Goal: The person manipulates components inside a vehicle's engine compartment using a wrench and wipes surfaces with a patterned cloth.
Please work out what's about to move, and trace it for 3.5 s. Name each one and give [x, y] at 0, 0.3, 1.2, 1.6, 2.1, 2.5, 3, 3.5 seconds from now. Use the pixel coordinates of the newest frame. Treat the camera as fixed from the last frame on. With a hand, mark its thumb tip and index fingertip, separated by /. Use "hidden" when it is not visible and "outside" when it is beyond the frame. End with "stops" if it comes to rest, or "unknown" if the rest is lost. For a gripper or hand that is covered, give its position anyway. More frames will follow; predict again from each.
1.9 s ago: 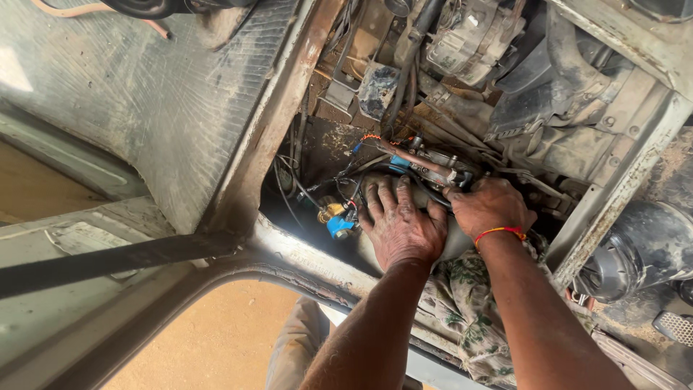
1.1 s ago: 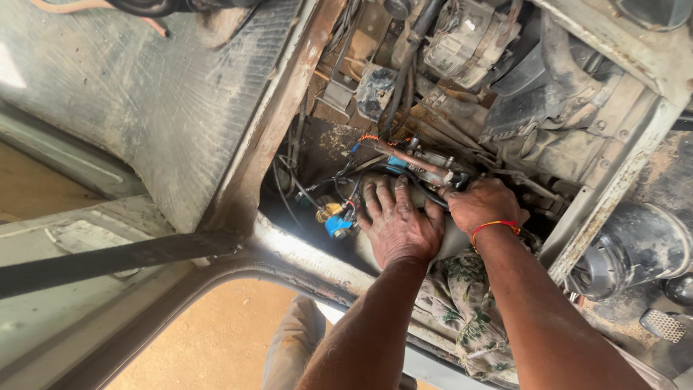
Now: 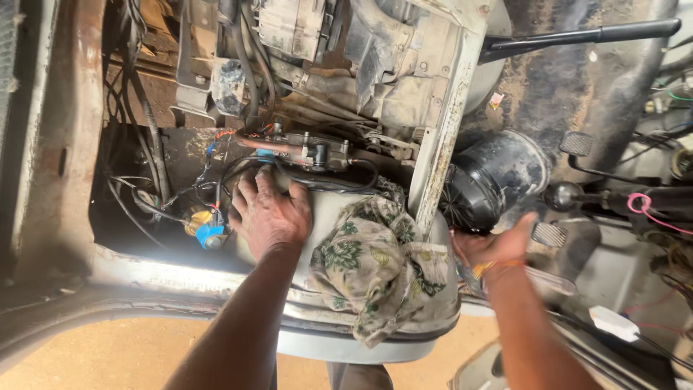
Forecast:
black round air filter housing: [496, 180] [514, 126] [500, 129] [500, 129] [500, 129] [491, 130] [507, 122] [531, 96]
right hand: [536, 212]/[481, 210] [610, 152]/[535, 143] [490, 216]/[496, 207] [492, 238]/[495, 230] [492, 231]/[490, 222] [449, 201]/[457, 189] [481, 188]/[516, 152] [524, 149]/[537, 134]

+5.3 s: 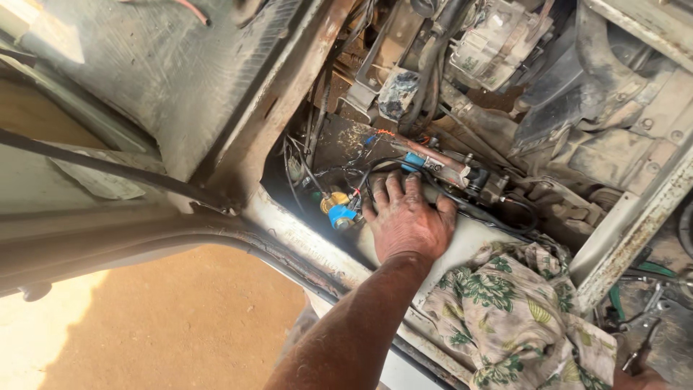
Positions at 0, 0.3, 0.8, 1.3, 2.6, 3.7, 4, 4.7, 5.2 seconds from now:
silver open-ended wrench: hidden hidden [441, 165] [353, 149] [350, 148] [338, 133] [342, 157] [347, 172] [353, 163]
left hand: [442, 201]/[410, 177] [428, 217]/[411, 181] [347, 206]/[370, 180] [336, 209]/[334, 199] [339, 203]/[330, 194] [338, 210]/[326, 198] [339, 207]/[326, 197] [341, 208]/[329, 201] [343, 207]/[331, 201]
right hand: [641, 352]/[663, 354] [624, 313]/[634, 298] [436, 174]/[444, 159] [350, 138]/[350, 107] [346, 127]/[348, 120] [331, 123]/[323, 111] [332, 144]/[325, 134] [340, 160]/[335, 152] [333, 147]/[329, 137]

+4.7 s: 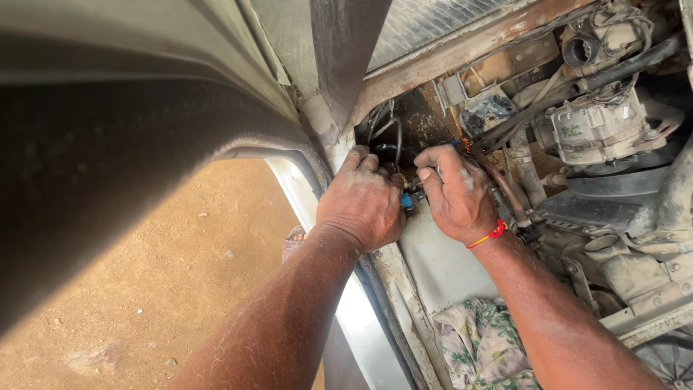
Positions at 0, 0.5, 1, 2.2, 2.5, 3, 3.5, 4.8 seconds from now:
silver open-ended wrench: [422, 183] [419, 173] [417, 165] [421, 170] [422, 171] [429, 155] [431, 181] [412, 168]
left hand: [394, 210]/[381, 193] [396, 210]/[383, 194] [400, 218]/[388, 206] [405, 219]/[386, 209] [403, 219]/[383, 216] stops
right hand: [425, 169]/[425, 158] [424, 151]/[425, 139] [414, 122]/[412, 110] [431, 147]/[428, 138] [428, 126]/[420, 117] [431, 107]/[428, 104] [437, 144]/[434, 137] [412, 122]/[404, 112]

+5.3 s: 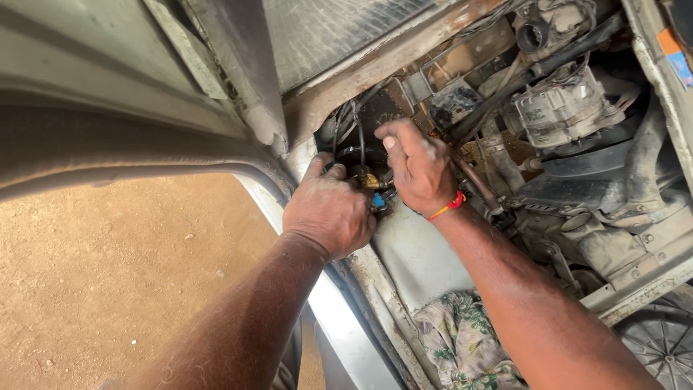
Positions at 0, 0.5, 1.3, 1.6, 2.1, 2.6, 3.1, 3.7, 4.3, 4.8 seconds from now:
left hand: [366, 218]/[345, 218] [369, 218]/[348, 219] [371, 218]/[349, 221] [371, 217]/[351, 219] [370, 218]/[350, 215] [370, 212]/[354, 208] [372, 212]/[356, 202] [372, 214]/[352, 217] stops
right hand: [386, 135]/[379, 129] [385, 151]/[378, 144] [376, 115]/[368, 105] [393, 116]/[385, 115] [393, 155]/[385, 147] [389, 165]/[380, 155] [384, 169]/[374, 160] [392, 150]/[378, 141] [388, 122]/[375, 118] [378, 112]/[378, 104]

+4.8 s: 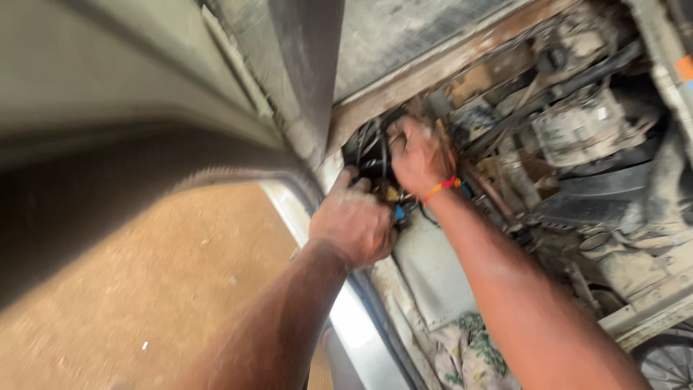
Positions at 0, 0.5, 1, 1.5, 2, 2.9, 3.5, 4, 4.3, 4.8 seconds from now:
silver open-ended wrench: hidden [417, 169] [424, 153] [414, 187] hidden hidden hidden hidden hidden hidden
right hand: [395, 140]/[395, 132] [406, 149]/[409, 141] [427, 133]/[427, 123] [414, 164]/[411, 156] [411, 180]/[411, 173] [408, 132]/[397, 122] [403, 125]/[394, 116] [408, 121]/[410, 107] [407, 120]/[412, 107] [385, 126]/[393, 123]

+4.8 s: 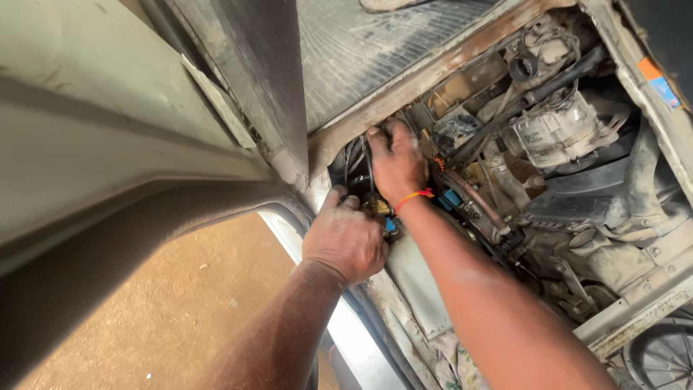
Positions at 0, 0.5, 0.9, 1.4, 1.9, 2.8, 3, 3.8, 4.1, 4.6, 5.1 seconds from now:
silver open-ended wrench: hidden [399, 184] [410, 176] [404, 189] [403, 195] [403, 213] [399, 219] [418, 207] [413, 204] [406, 200] [404, 205]
right hand: [376, 130]/[385, 126] [408, 151]/[407, 138] [423, 158]/[421, 150] [418, 173]/[417, 165] [416, 178]/[426, 185] [416, 208]/[426, 216] [413, 213]/[421, 223] [437, 212]/[428, 206] [431, 203]/[423, 202] [421, 193]/[414, 196] [421, 198]/[426, 200]

